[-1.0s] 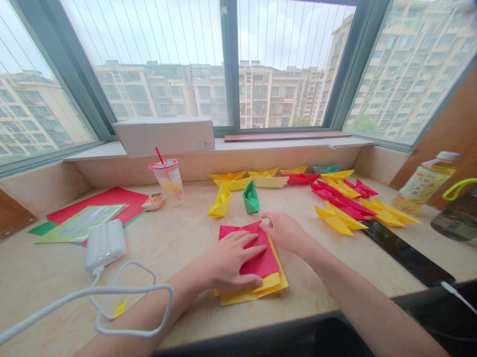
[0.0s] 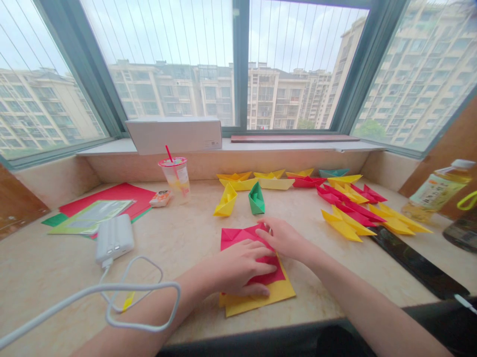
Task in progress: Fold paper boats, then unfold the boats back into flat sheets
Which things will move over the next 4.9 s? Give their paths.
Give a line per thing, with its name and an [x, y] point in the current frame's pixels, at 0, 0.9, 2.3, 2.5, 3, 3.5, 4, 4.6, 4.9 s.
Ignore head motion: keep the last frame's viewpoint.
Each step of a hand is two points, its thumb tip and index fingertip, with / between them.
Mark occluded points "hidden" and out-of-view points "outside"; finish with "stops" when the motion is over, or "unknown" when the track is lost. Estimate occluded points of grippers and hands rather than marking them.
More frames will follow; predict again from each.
stack of red and yellow paper sheets: [256, 272] [256, 224] [256, 227] [259, 232] [253, 243] [250, 259] stops
yellow paper boat: [347, 226] [347, 226] [347, 226] [347, 226] [347, 226] [365, 227] [320, 206] [259, 228] [259, 220]
left hand: [271, 297]/[274, 281] [240, 214]/[226, 187] [245, 215]/[250, 214] [243, 212]/[251, 218] [235, 212]/[237, 224] [241, 221]/[244, 216] [255, 252]/[263, 239] [250, 220]/[253, 225] [247, 216]/[249, 214]
right hand: [259, 230]/[256, 227] [274, 204]/[271, 197] [270, 206]/[261, 214] [271, 206]/[266, 214] [283, 201]/[282, 195] [325, 216]/[325, 212] [324, 201]/[320, 199] [271, 212]/[270, 214] [277, 205]/[274, 210]

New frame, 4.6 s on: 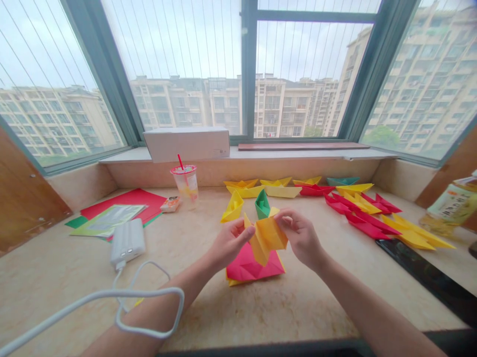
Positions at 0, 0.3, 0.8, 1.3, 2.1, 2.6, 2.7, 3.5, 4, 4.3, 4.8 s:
stack of red and yellow paper sheets: [254, 266] [254, 266] [254, 266] [254, 266] [254, 266] [254, 266] [254, 266] [260, 240] [257, 229] [258, 231] [259, 237]
yellow paper boat: [266, 236] [266, 228] [252, 214] [250, 222] [257, 257] [256, 256] [256, 257] [262, 240] [257, 232] [258, 235] [259, 236]
left hand: [257, 227]/[260, 232] [254, 223]/[256, 221] [238, 208]/[238, 206] [235, 207]/[235, 206] [262, 255]/[262, 251] [259, 259]/[261, 252] [260, 262]/[262, 252] [243, 219]/[232, 196] [250, 224]/[251, 214] [253, 226]/[256, 224] [244, 214]/[253, 214]
right hand: [278, 220]/[276, 222] [284, 214]/[281, 218] [276, 214]/[278, 199] [274, 221]/[272, 209] [270, 248]/[267, 251] [268, 236]/[263, 223] [267, 238]/[262, 222] [276, 215]/[276, 200] [275, 216]/[274, 198] [270, 220]/[266, 217] [269, 220]/[264, 218]

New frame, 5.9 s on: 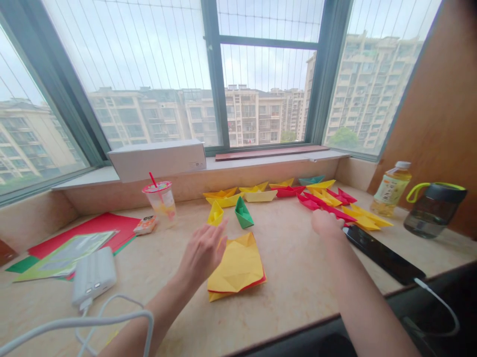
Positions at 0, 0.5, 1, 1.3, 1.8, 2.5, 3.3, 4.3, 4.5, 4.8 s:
red paper boat: [335, 213] [281, 204] [222, 241] [220, 233] [215, 243] [231, 273] [236, 267] [231, 275] stops
green paper boat: [244, 213] [244, 213] [244, 213] [244, 213] [244, 213] [244, 213] [244, 213] [240, 218] [227, 212] [212, 223]
left hand: [225, 238]/[229, 220] [235, 244]/[234, 224] [229, 233]/[226, 223] [219, 225]/[211, 211] [210, 221]/[204, 212] [239, 261]/[242, 259] [247, 274]/[258, 264] [238, 246]/[244, 237] [230, 230]/[229, 222] [225, 229]/[229, 229]
right hand: [320, 220]/[316, 218] [283, 203]/[279, 199] [250, 225]/[246, 222] [252, 222]/[248, 220] [240, 239]/[238, 218] [249, 268]/[248, 271] [252, 235]/[251, 238] [252, 227]/[246, 226] [250, 229]/[240, 224] [238, 255]/[228, 242]

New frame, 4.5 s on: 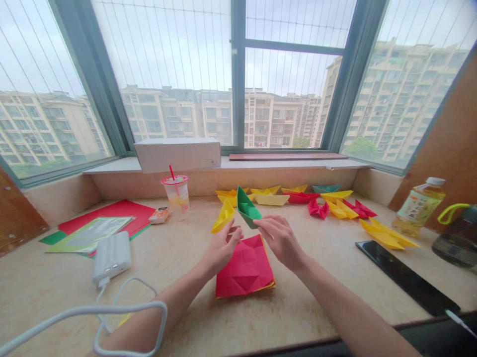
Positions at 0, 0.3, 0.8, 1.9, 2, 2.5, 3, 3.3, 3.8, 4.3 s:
green paper boat: [248, 208] [235, 216] [246, 231] [247, 231] [246, 233] [235, 238] [239, 236] [242, 238] [243, 235] [241, 233]
left hand: [242, 229]/[240, 221] [238, 226]/[241, 227] [246, 237]/[249, 237] [250, 240]/[248, 224] [252, 249]/[249, 222] [253, 252]/[244, 215] [255, 250]/[257, 228] [260, 259]/[257, 230] [254, 246]/[254, 228] [243, 230]/[251, 232]
right hand: [262, 230]/[253, 223] [250, 254]/[241, 239] [261, 223]/[258, 212] [262, 224]/[251, 218] [262, 225]/[254, 215] [264, 229]/[260, 228] [258, 237]/[258, 228] [259, 240]/[258, 242] [261, 232]/[256, 235] [265, 221]/[264, 220]

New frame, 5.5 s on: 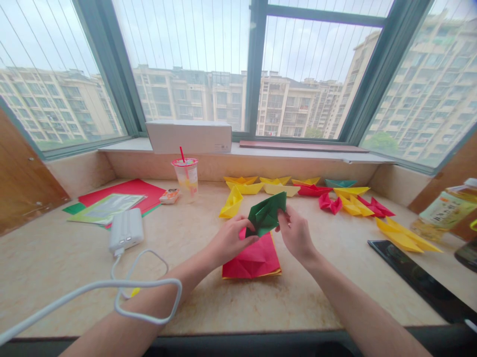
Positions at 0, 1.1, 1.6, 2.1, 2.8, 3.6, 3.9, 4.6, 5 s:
green paper boat: [266, 215] [268, 214] [268, 213] [268, 215] [269, 212] [254, 214] [259, 216] [257, 205] [255, 202]
left hand: [258, 238]/[256, 234] [251, 225]/[253, 230] [249, 224]/[252, 229] [248, 223]/[251, 227] [243, 214]/[249, 215] [218, 198]/[224, 203] [229, 199]/[229, 200] [240, 204]/[244, 204] [236, 203]/[239, 204]
right hand: [278, 211]/[274, 215] [279, 213]/[275, 215] [279, 215]/[291, 191] [274, 218]/[266, 221] [274, 217]/[278, 204] [278, 209]/[275, 207] [282, 205]/[279, 214] [287, 205]/[281, 206] [284, 206]/[283, 205]

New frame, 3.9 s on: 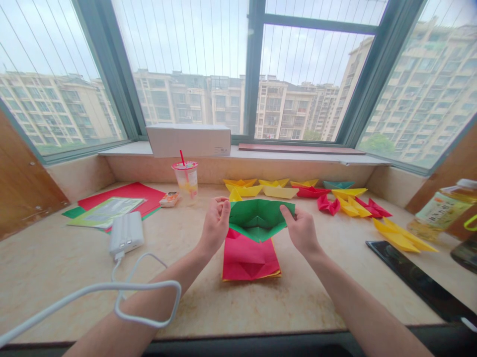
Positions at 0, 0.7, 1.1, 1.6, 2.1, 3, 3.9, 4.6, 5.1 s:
green paper boat: [259, 218] [256, 207] [255, 204] [245, 202] [251, 208] [255, 200] [264, 200] [266, 208] [260, 211]
left hand: [229, 201]/[229, 202] [240, 206]/[244, 206] [236, 205]/[239, 207] [218, 199]/[226, 199] [222, 199]/[232, 202] [231, 203]/[232, 203] [243, 212]/[244, 200] [248, 220]/[248, 207] [250, 219]/[251, 216]
right hand: [282, 207]/[279, 216] [286, 207]/[280, 208] [283, 207]/[282, 207] [282, 213]/[281, 213] [283, 212]/[282, 228] [273, 226]/[261, 215] [282, 208]/[277, 204] [297, 198]/[292, 201] [289, 204]/[285, 205]

